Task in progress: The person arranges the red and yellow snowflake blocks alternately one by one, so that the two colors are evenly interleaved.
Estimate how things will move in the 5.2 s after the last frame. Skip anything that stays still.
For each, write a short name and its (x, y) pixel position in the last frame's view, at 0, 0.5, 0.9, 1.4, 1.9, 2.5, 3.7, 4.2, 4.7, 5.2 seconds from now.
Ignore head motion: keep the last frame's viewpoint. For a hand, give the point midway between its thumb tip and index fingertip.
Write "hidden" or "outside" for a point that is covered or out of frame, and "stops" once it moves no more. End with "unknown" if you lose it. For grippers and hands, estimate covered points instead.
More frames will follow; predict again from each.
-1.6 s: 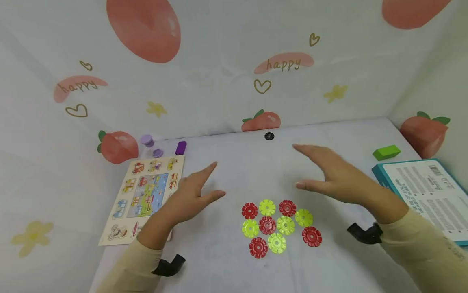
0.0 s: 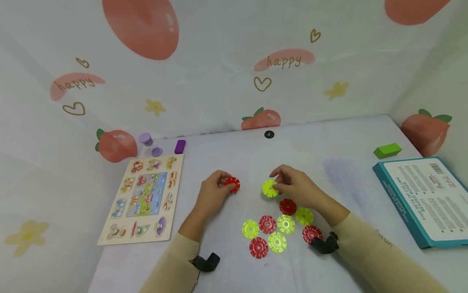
red snowflake block: (232, 185) (217, 167) stops
yellow snowflake block: (271, 189) (255, 166) (253, 165) (241, 160) (233, 158) (230, 161) stops
left hand: (231, 183) (213, 168) (221, 175) (219, 171) (218, 170) (219, 171) (219, 171) (230, 175) (232, 176) unknown
right hand: (270, 182) (257, 166) (253, 175) (239, 173) (231, 173) (227, 177) (225, 175) (246, 173) (290, 198) (286, 202)

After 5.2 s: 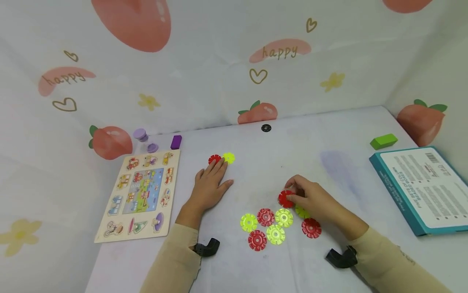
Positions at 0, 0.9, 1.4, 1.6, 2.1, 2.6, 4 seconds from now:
red snowflake block: (287, 199) (248, 155) (239, 155) stops
yellow snowflake block: (302, 212) (302, 212) (302, 212) (302, 212) (302, 212) (302, 212) (256, 153)
right hand: (284, 195) (249, 164) (237, 168) (237, 168) (252, 162) (303, 197) (260, 151)

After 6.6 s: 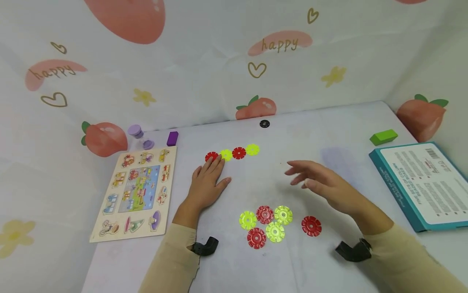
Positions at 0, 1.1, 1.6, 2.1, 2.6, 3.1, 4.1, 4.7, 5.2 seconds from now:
red snowflake block: (311, 226) (312, 221) (300, 181) (271, 145) (267, 147) stops
yellow snowflake block: (283, 215) (283, 215) (283, 215) (283, 215) (283, 215) (283, 215) (283, 215) (283, 215) (286, 195)
right hand: (294, 176) (308, 221) (302, 180) (270, 149) (268, 160) (264, 161) (265, 156) (283, 217) (288, 190)

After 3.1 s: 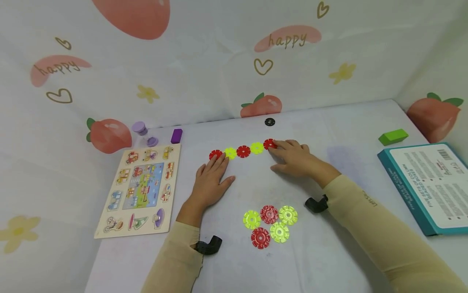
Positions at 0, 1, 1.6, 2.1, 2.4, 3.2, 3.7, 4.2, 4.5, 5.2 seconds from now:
yellow snowflake block: (288, 215) (288, 215) (288, 215) (291, 195) (289, 149) (285, 140) stops
right hand: (269, 160) (270, 155) (288, 218) (293, 190) (293, 152) (283, 153) (282, 155) (281, 156) (281, 155) (272, 203)

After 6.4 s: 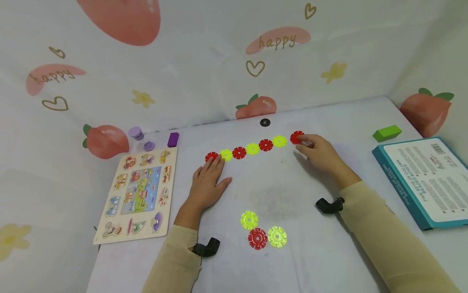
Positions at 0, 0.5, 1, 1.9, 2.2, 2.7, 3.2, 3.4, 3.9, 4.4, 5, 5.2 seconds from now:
yellow snowflake block: (277, 237) (277, 237) (277, 237) (277, 237) (277, 237) (283, 231) (299, 157) (312, 139) (311, 132) (305, 132) stops
right hand: (297, 142) (294, 149) (289, 149) (284, 165) (273, 225) (276, 234) (296, 154) (311, 136) (313, 138) (305, 140) stops

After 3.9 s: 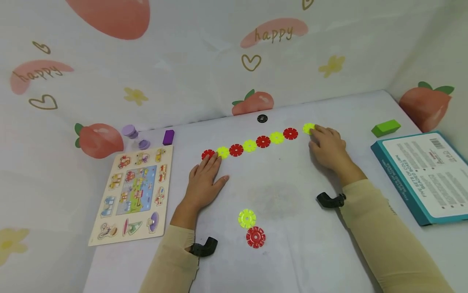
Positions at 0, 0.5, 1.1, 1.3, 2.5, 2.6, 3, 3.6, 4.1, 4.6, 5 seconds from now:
red snowflake block: (255, 237) (255, 237) (255, 237) (255, 237) (258, 238) (256, 224) (288, 136) (322, 125) (317, 125) stops
right hand: (311, 135) (303, 137) (301, 138) (300, 139) (254, 236) (255, 222) (291, 138) (324, 129) (316, 132) (313, 133) (313, 135)

